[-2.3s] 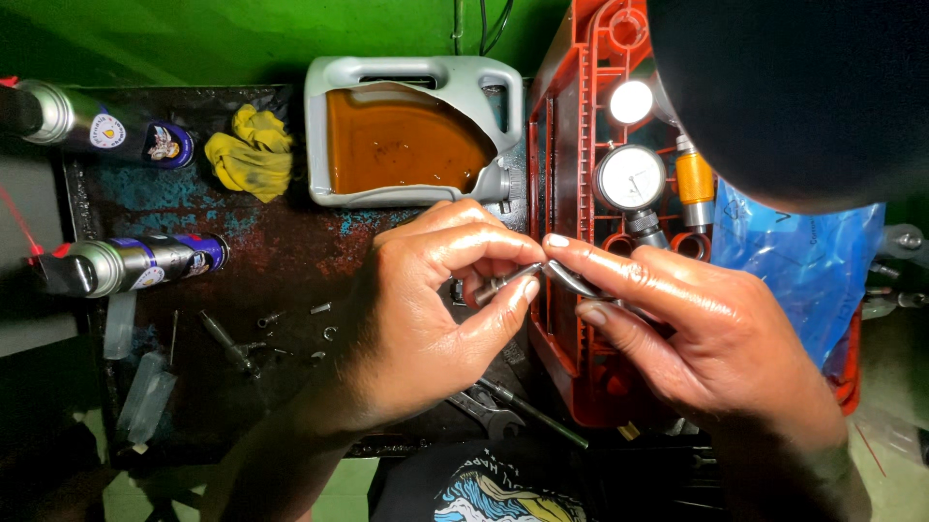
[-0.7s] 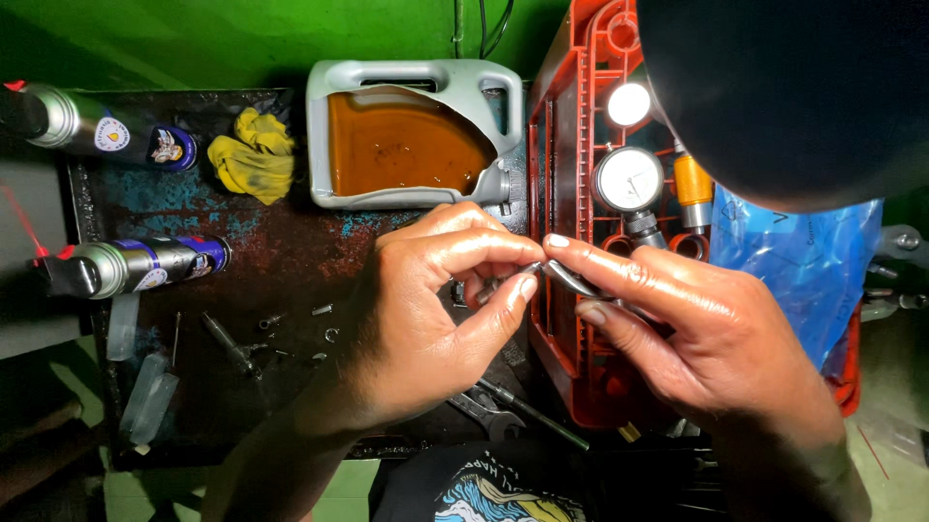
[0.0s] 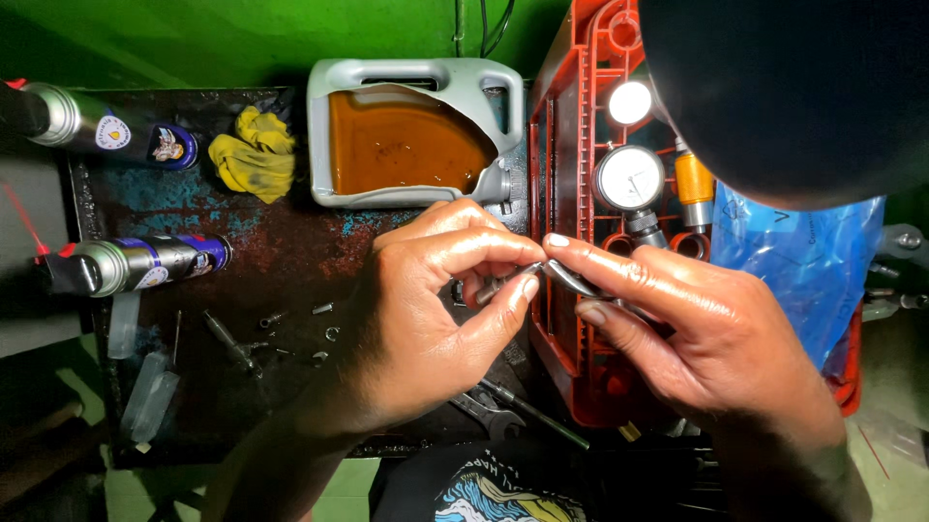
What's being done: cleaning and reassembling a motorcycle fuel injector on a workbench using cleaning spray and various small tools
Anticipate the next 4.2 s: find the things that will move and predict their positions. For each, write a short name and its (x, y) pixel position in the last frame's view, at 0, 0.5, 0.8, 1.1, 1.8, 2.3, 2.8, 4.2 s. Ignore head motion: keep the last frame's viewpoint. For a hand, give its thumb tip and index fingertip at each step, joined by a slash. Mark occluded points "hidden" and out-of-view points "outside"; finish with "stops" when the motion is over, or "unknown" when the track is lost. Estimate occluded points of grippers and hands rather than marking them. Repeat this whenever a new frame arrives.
small metal injector part: (509, 281) (508, 282) (506, 286) (507, 286) (507, 286) (507, 288) (507, 288) (334, 368)
slim steel hand tool: (595, 294) (593, 294) (596, 296) (598, 297) (597, 298) (597, 299) (598, 299) (417, 390)
left hand: (537, 274)/(545, 265) (536, 273)/(542, 267) (535, 277)/(544, 270) (534, 276)/(544, 269) (537, 279)/(545, 270) (537, 279)/(545, 270) (537, 279)/(545, 270) (348, 370)/(341, 360)
right hand: (592, 317)/(564, 242) (590, 315)/(558, 240) (592, 317)/(563, 242) (595, 318)/(565, 244) (595, 322)/(563, 246) (596, 321)/(565, 246) (594, 321)/(563, 247) (463, 449)/(445, 405)

